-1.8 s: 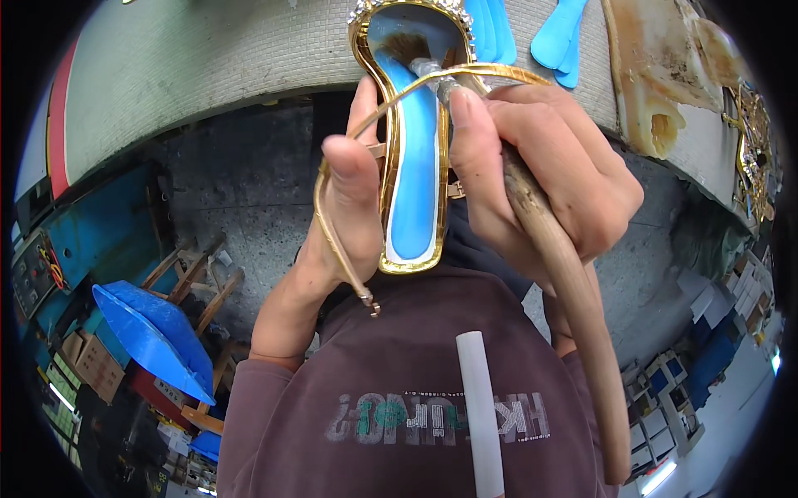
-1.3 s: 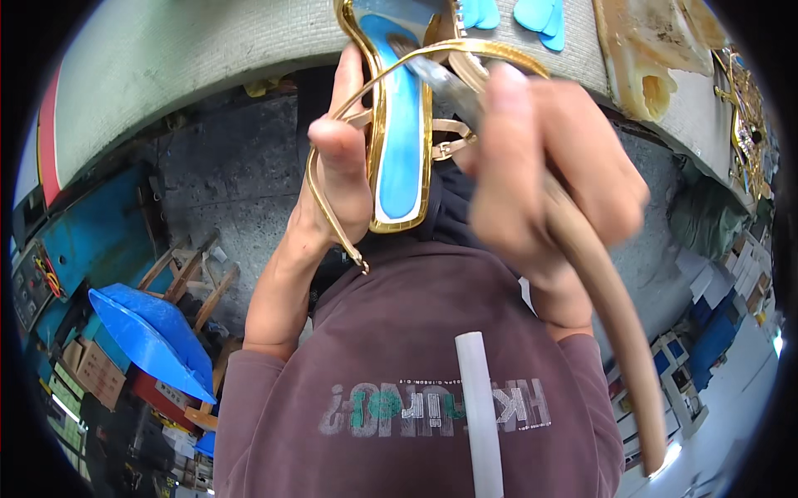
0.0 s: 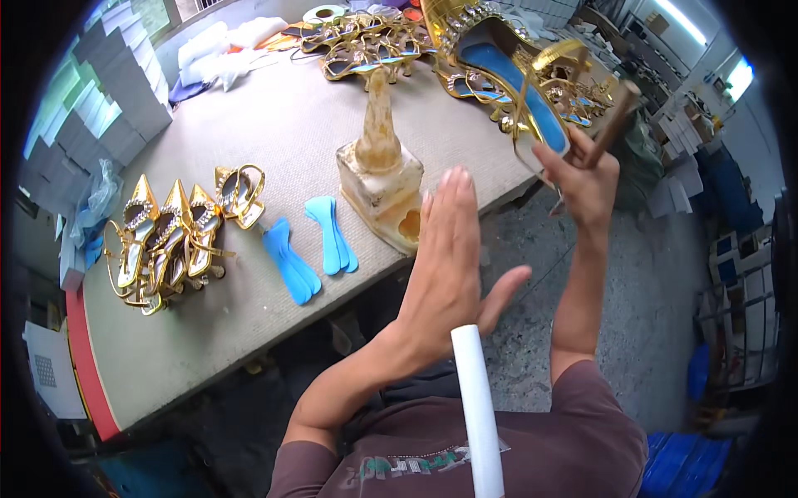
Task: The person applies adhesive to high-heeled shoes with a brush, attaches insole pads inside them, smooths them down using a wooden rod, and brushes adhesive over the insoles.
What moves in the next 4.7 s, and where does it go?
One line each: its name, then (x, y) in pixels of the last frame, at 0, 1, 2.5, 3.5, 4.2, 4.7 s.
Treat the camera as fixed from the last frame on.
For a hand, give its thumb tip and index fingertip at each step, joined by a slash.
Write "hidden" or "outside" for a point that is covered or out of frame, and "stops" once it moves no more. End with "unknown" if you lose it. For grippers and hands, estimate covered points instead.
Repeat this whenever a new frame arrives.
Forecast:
wooden-handled glue brush: (596, 149) (517, 124) (353, 293) (535, 217) (520, 195) (417, 301)
gold high-heeled shoe: (505, 72) (437, 86) hidden hidden hidden hidden
gold high-heeled shoe: (237, 195) (237, 195) (262, 352) (252, 332) (274, 331) (271, 346)
left hand: (517, 266)/(463, 177) (245, 201)/(251, 197) (275, 352)/(289, 335) (252, 383)/(254, 348) (229, 374)/(267, 336) (246, 351)/(298, 319)
right hand: (539, 149)/(549, 136) (477, 143)/(484, 127) (320, 326)/(308, 307) (574, 193)/(515, 195) (505, 176)/(492, 189) (444, 314)/(430, 295)

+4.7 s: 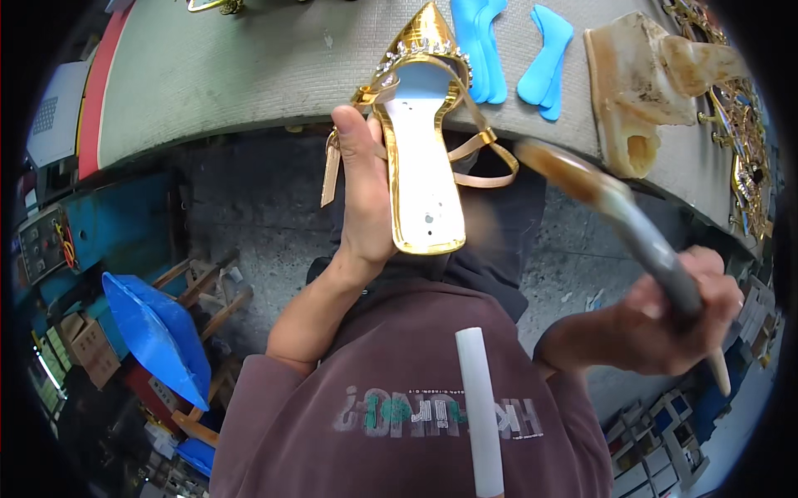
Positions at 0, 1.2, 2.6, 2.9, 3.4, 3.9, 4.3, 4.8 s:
wooden-handled glue brush: (667, 274) (530, 155) (530, 192) (518, 140) (525, 101) (466, 262) (441, 222) (471, 276)
gold high-heeled shoe: (418, 137) (394, 140) (395, 141) (394, 140) (395, 129) (387, 123) (395, 110) (394, 133)
left hand: (347, 114)/(440, 114) (305, 93)/(412, 92) (292, 65)/(417, 69) (282, 72)/(408, 70) (306, 94)/(415, 99) (303, 169)/(389, 110) (354, 187)/(355, 125) (315, 189)/(363, 124)
right hand: (689, 330)/(684, 287) (510, 104)/(501, 128) (535, 230)/(541, 173) (478, 225)/(481, 171) (472, 214)/(468, 155) (435, 237)/(454, 212) (417, 165)/(433, 153) (440, 264)/(463, 251)

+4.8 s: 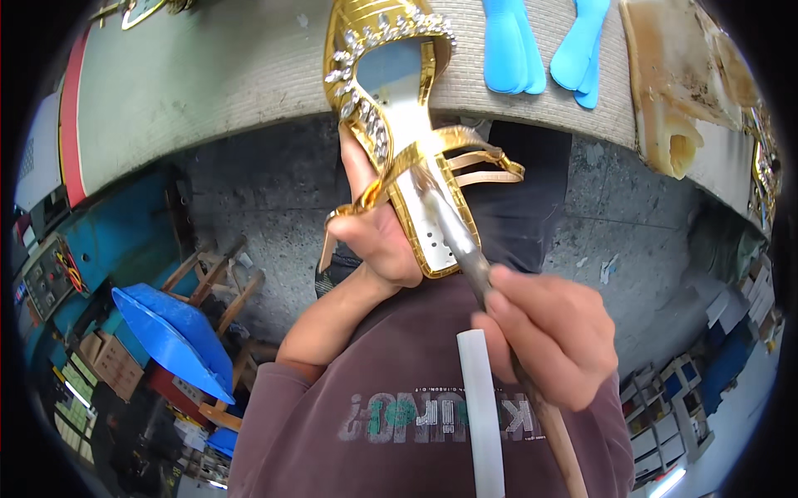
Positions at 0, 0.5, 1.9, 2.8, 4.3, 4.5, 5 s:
wooden-handled glue brush: (505, 330) (517, 371) outside (770, 206) (420, 196) (422, 173) (442, 213)
gold high-heeled shoe: (405, 131) (395, 141) (402, 153) (443, 131) (422, 145) (429, 143) (431, 133)
blue insole pad: (504, 40) (504, 40) (504, 14) hidden (411, 182) (414, 198) (420, 181)
left hand: (310, 230)/(365, 113) (267, 183)/(396, 98) (269, 211)/(399, 113) (396, 143)/(464, 144) (424, 253)/(431, 161) (428, 253)/(437, 159) (423, 254)/(429, 162)
right hand: (470, 312)/(497, 300) (492, 363)/(520, 359) outside (707, 134)/(702, 91) (431, 188)/(430, 147) (446, 175)/(445, 140) (462, 193)/(469, 166)

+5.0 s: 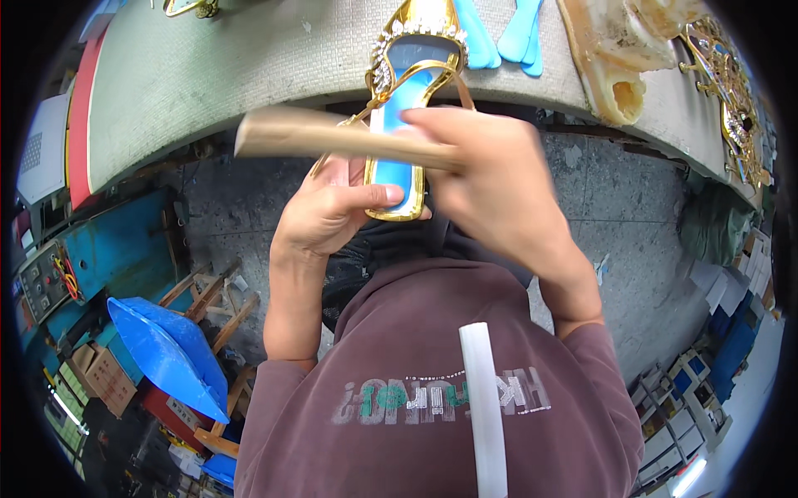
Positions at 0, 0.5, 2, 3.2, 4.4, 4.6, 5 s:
wooden-handled glue brush: (418, 152) (436, 63) (714, 183) (547, 112) (564, 215) (562, 125) (566, 141)
blue insole pad: (399, 131) (405, 130) (391, 114) (404, 123) (416, 126) (406, 126) (406, 119)
left hand: (405, 191)/(407, 130) (412, 194)/(412, 131) (344, 95)/(415, 117) (372, 82)/(429, 90) (386, 82)/(436, 80) (378, 71)/(437, 81) (373, 65)/(430, 71)
right hand: (431, 131)/(436, 115) (433, 76)/(446, 73) (696, 152)/(686, 144) (462, 55)/(477, 75) (550, 140)/(529, 161) (547, 85)/(534, 65) (548, 74)/(527, 42)

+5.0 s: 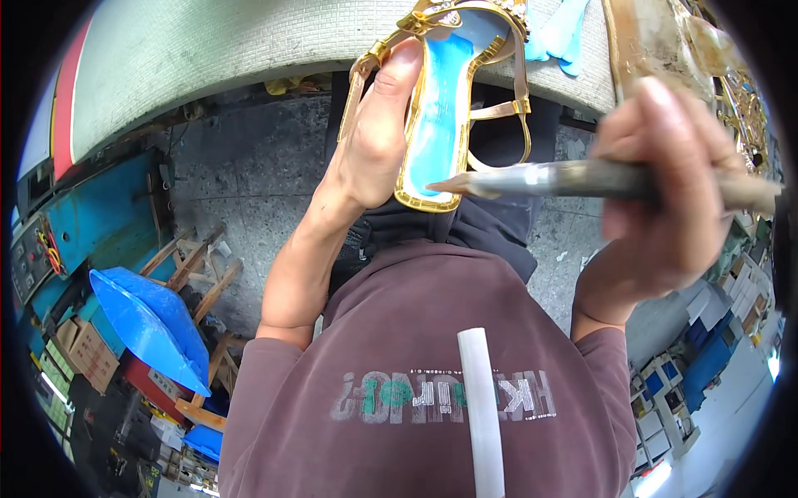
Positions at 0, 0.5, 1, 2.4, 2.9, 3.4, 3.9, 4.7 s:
wooden-handled glue brush: (623, 182) (613, 330) (756, 134) (694, 245) (668, 217) (662, 175) (435, 54) (526, 110)
gold high-heeled shoe: (444, 81) (703, 74) hidden hidden hidden hidden hidden hidden
gold high-heeled shoe: hidden hidden hidden hidden hidden (439, 26) (442, 71) (429, 72)
blue insole pad: (439, 112) (710, 148) hidden hidden hidden hidden hidden hidden
left hand: (405, 40)/(465, 55) (623, 222)/(615, 80) (609, 165)/(624, 77) unknown
right hand: (621, 102)/(605, 58) (602, 263)/(687, 210) (739, 101)/(733, 119) (674, 207)/(680, 181) (637, 188)/(644, 152) (634, 155)/(640, 124) (455, 54)/(403, 37) (522, 85)/(537, 61)

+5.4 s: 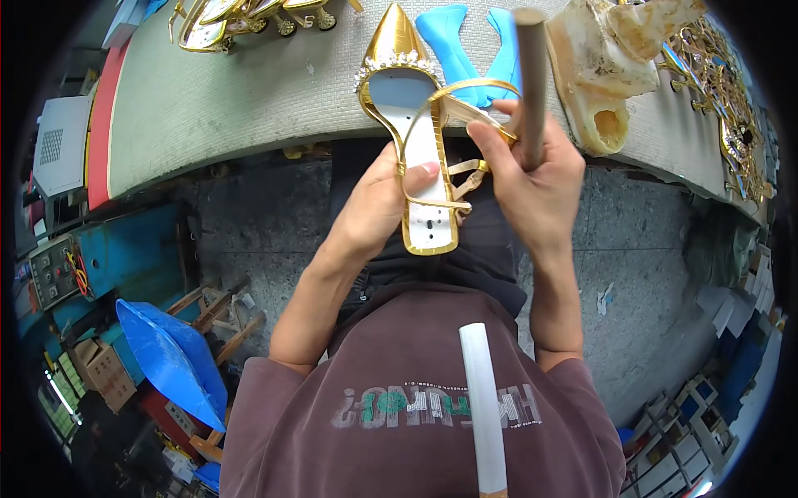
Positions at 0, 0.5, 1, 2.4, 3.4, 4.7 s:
wooden-handled glue brush: (532, 131) (706, 250) (719, 204) (485, 165) (511, 156) (511, 266)
gold high-heeled shoe: (414, 131) (385, 126) (378, 126) (405, 129) (401, 138) (405, 138)
left hand: (440, 161)/(444, 147) (297, 156)/(375, 120) (284, 134)/(385, 125) (305, 121)/(419, 105) (301, 115)/(415, 110) (317, 110)/(412, 108)
right hand: (483, 127)/(498, 113) (740, 250)/(706, 208) (713, 175)/(700, 170) (431, 102)/(437, 113) (449, 108)/(451, 120) (513, 243)/(511, 254)

